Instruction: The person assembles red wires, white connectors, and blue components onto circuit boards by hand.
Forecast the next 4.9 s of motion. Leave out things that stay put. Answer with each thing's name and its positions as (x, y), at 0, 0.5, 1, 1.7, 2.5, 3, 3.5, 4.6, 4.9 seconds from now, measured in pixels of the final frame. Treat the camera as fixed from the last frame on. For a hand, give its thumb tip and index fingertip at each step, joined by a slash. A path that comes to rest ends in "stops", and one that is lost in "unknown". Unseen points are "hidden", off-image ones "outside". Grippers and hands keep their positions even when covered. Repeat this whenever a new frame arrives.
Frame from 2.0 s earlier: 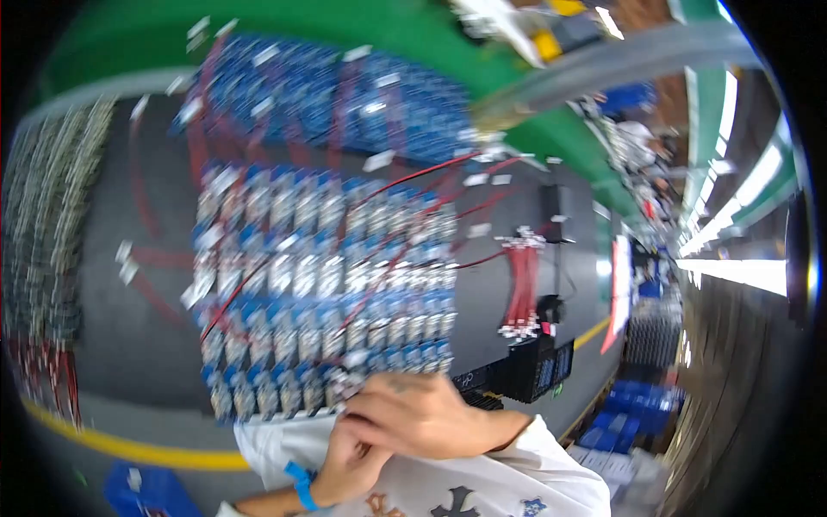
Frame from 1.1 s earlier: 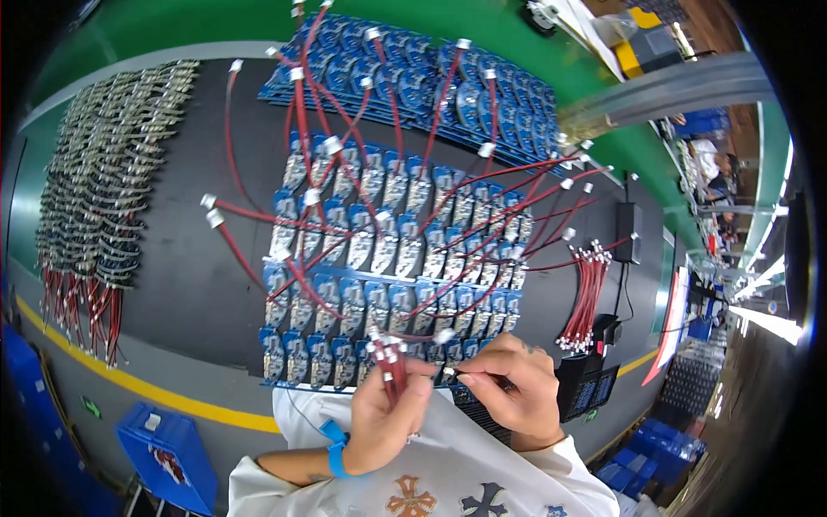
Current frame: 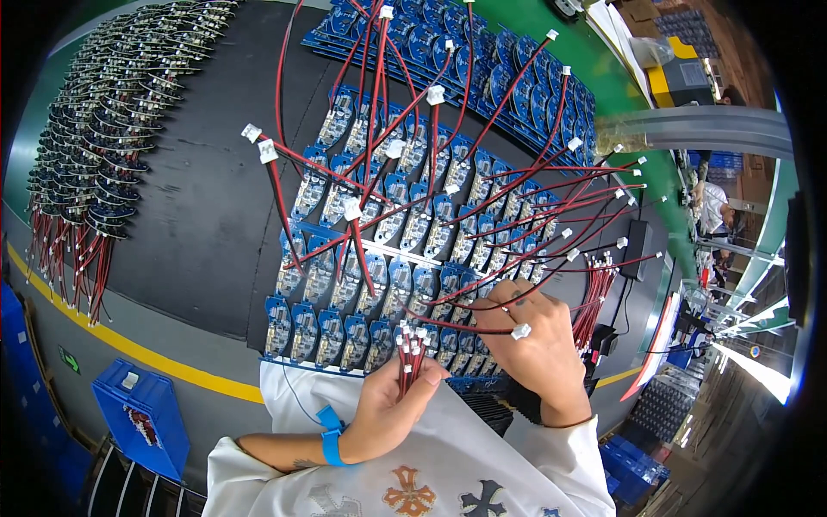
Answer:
bundle of red wires with white connectors: (411, 362) (412, 362) (422, 362) (434, 357) (422, 356) (426, 361) (433, 359) (418, 361) (421, 360)
red wire with white connector: hidden hidden hidden (464, 358) (500, 374) (530, 324) (535, 317) (552, 322) (554, 321)
left hand: (435, 371)/(441, 375) (435, 375)/(444, 374) (441, 401)/(448, 370) (444, 376)/(455, 362) (458, 365)/(457, 358) (452, 366)/(454, 367) (447, 367)/(463, 369) (433, 370)/(453, 369) (436, 370)/(455, 371)
right hand: (493, 326)/(491, 316) (488, 327)/(488, 317) (483, 334)/(481, 314) (449, 366)/(462, 353) (476, 372)/(481, 356) (500, 321)/(502, 313) (502, 327)/(499, 314) (517, 326)/(514, 314) (516, 333)/(517, 325)

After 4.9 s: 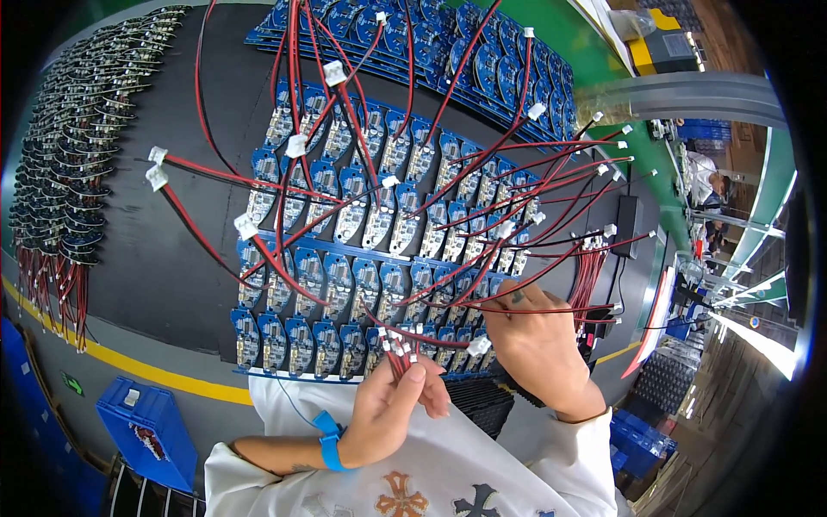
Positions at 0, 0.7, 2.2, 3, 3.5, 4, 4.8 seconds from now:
bundle of red wires with white connectors: (399, 359) (439, 379) (401, 366) (400, 368) (424, 375) (398, 364) (405, 361)
red wire with white connector: hidden (460, 377) (553, 332) (551, 326) (547, 318) stops
red wire with white connector: hidden hidden hidden hidden (461, 375) (561, 359) (563, 322)
left hand: (415, 370)/(436, 369) (450, 394)/(470, 391) (417, 374)/(439, 375) (417, 375)/(435, 375) (436, 384)/(446, 386) (410, 365)/(424, 363) (420, 371)/(438, 372)
right hand: (500, 324)/(501, 315) (460, 383)/(461, 363) (516, 321)/(515, 310) (509, 324)/(507, 308) (457, 379)/(451, 367) (552, 349)/(550, 347) (522, 319)/(525, 317)

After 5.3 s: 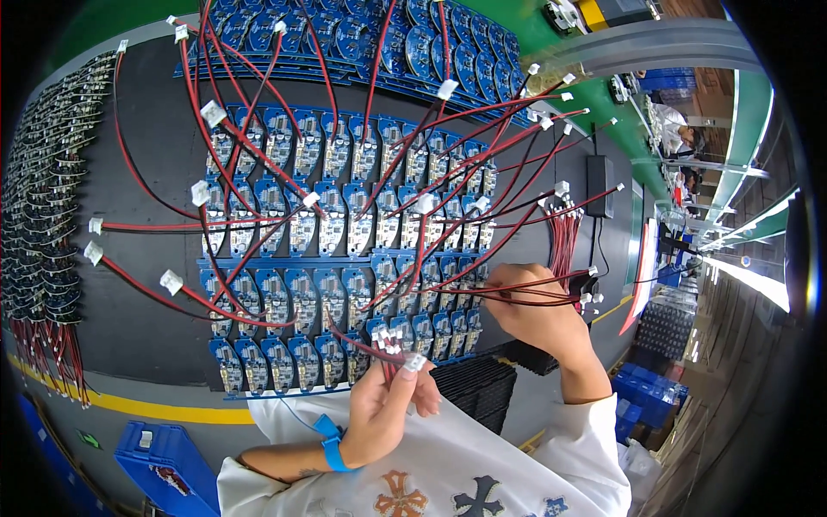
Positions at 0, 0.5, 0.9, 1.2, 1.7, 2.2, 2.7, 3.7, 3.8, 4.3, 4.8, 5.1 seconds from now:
bundle of red wires with white connectors: (392, 362) (395, 360) (404, 362) (425, 390) (365, 404) (294, 427) (279, 406) (305, 423) (313, 416) (279, 413) (274, 424) (286, 420)
red wire with white connector: hidden hidden hidden hidden (363, 419) (338, 444) (259, 355) (235, 374) stops
red wire with white connector: hidden hidden hidden hidden hidden hidden hidden hidden (309, 415) (331, 439) (345, 437) (344, 423)
left hand: (405, 367)/(423, 366) (411, 368)/(428, 366) (416, 365)/(436, 364) (443, 404)/(455, 397) (382, 413)/(405, 397) (306, 417)/(325, 404) (284, 395)/(301, 388) (307, 421)/(328, 422) (325, 425)/(344, 428) (280, 411)/(309, 408) (283, 421)/(307, 420) (301, 412)/(312, 410)
right hand: (493, 294)/(498, 288) (504, 300)/(501, 291) (507, 309)/(507, 306) (428, 384)/(410, 359) (378, 404)/(369, 398) (353, 419)/(330, 417) (264, 363)/(251, 361) (306, 428)/(279, 425) (315, 435)/(293, 426) (337, 416)/(334, 410) (340, 434)/(327, 431) (331, 415)/(310, 414)

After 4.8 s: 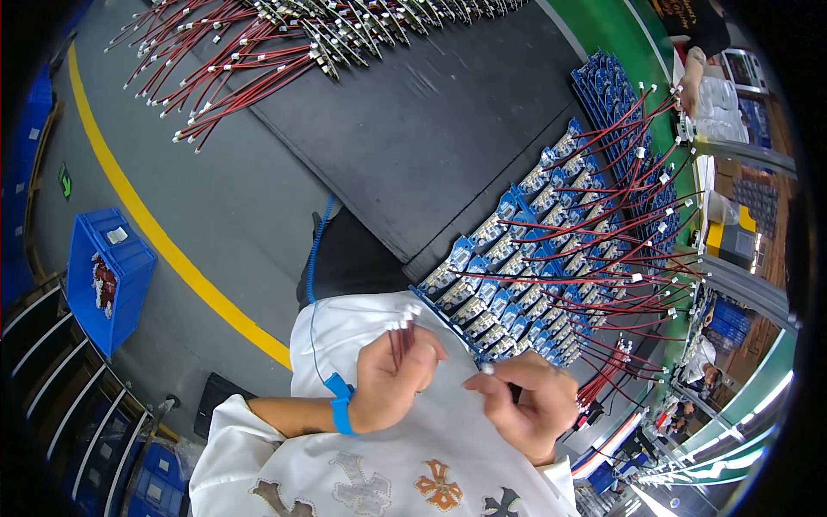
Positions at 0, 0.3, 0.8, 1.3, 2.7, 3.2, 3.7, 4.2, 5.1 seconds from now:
bundle of red wires with white connectors: (402, 341) (416, 345) (421, 332) (428, 327) (408, 334) (420, 324) (426, 325) (431, 336) (441, 357)
red wire with white connector: (498, 385) (489, 376) (535, 297) (539, 287) hidden hidden hidden hidden (506, 290)
red wire with white connector: hidden hidden hidden hidden (551, 315) (549, 314) (553, 299) (552, 274) (531, 309)
left hand: (425, 344)/(438, 358) (451, 347)/(452, 353) (440, 329)/(449, 341) (448, 326)/(453, 339) (421, 333)/(443, 349) (431, 329)/(451, 345) (441, 328)/(458, 343) unknown
right hand: (483, 383)/(495, 371) (472, 365)/(476, 352) (484, 303)/(487, 290) (485, 315)/(482, 302) (500, 322)/(501, 312) (508, 328)/(506, 320) (510, 327)/(496, 310) (509, 326)/(505, 313) (525, 377)/(532, 366)

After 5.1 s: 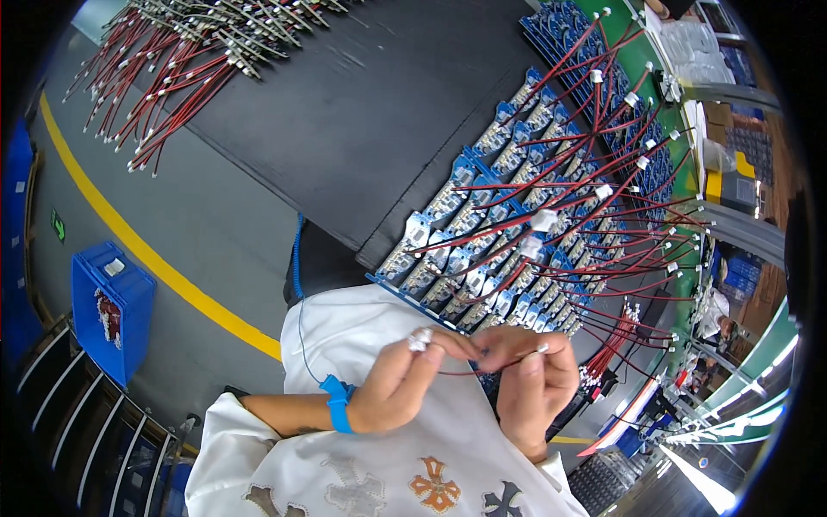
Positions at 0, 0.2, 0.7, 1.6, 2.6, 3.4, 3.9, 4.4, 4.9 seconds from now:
bundle of red wires with white connectors: (417, 346) (405, 334) (409, 327) (424, 320) (386, 336) (433, 361) (362, 407) (419, 433) (412, 417)
red wire with white connector: (485, 371) (507, 352) (545, 313) (546, 262) (547, 314) stops
red wire with white connector: hidden hidden hidden hidden (476, 361) (505, 385) (566, 332) (567, 325) (562, 314)
left hand: (444, 355)/(468, 360) (424, 335)/(451, 349) (425, 329)/(446, 342) (438, 322)/(450, 341) (419, 338)/(445, 347) (462, 375)/(455, 370) (418, 407)/(427, 410) outside outside
right hand: (509, 361)/(515, 348) (491, 344)/(492, 340) (489, 316)/(487, 305) (490, 324)/(490, 321) (560, 360)/(559, 350) (476, 382)/(479, 367) (498, 334)/(502, 324) (500, 335)/(497, 324) (490, 344)/(497, 338)

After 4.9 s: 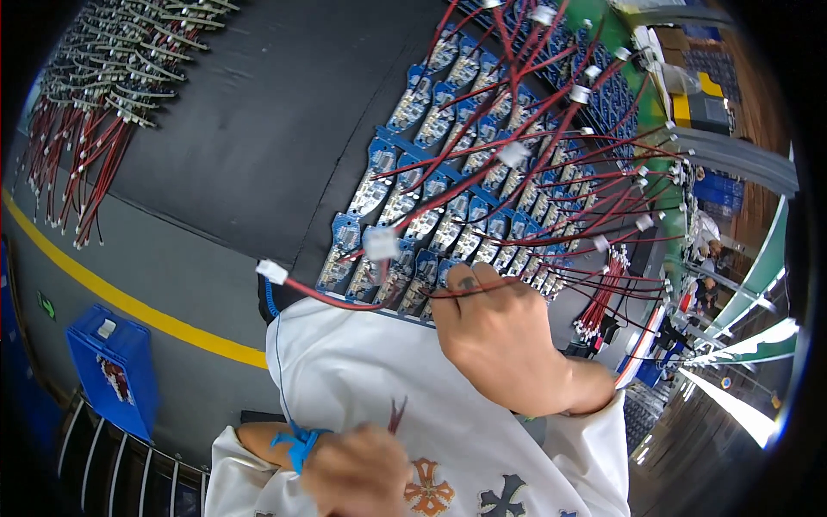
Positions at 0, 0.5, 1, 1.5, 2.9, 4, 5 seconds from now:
bundle of red wires with white connectors: (392, 424) (440, 377) (381, 357) (408, 352) (416, 334) (439, 353) (419, 361)
red wire with white connector: hidden (458, 370) (496, 364) (521, 322) (526, 288) (555, 288) (555, 288)
red wire with white connector: hidden hidden hidden hidden hidden (504, 373) (552, 307)
left hand: outside (449, 385)/(458, 386) (402, 352)/(424, 351) (437, 352)/(428, 354) (434, 339)/(433, 334) (468, 360)/(477, 355) (445, 358)/(454, 355)
right hand: (463, 327)/(468, 319) (449, 383)/(447, 360) (485, 360)/(493, 350) (484, 326)/(485, 311) (491, 319)/(483, 303) (477, 373)/(493, 346) (494, 317)/(500, 310)

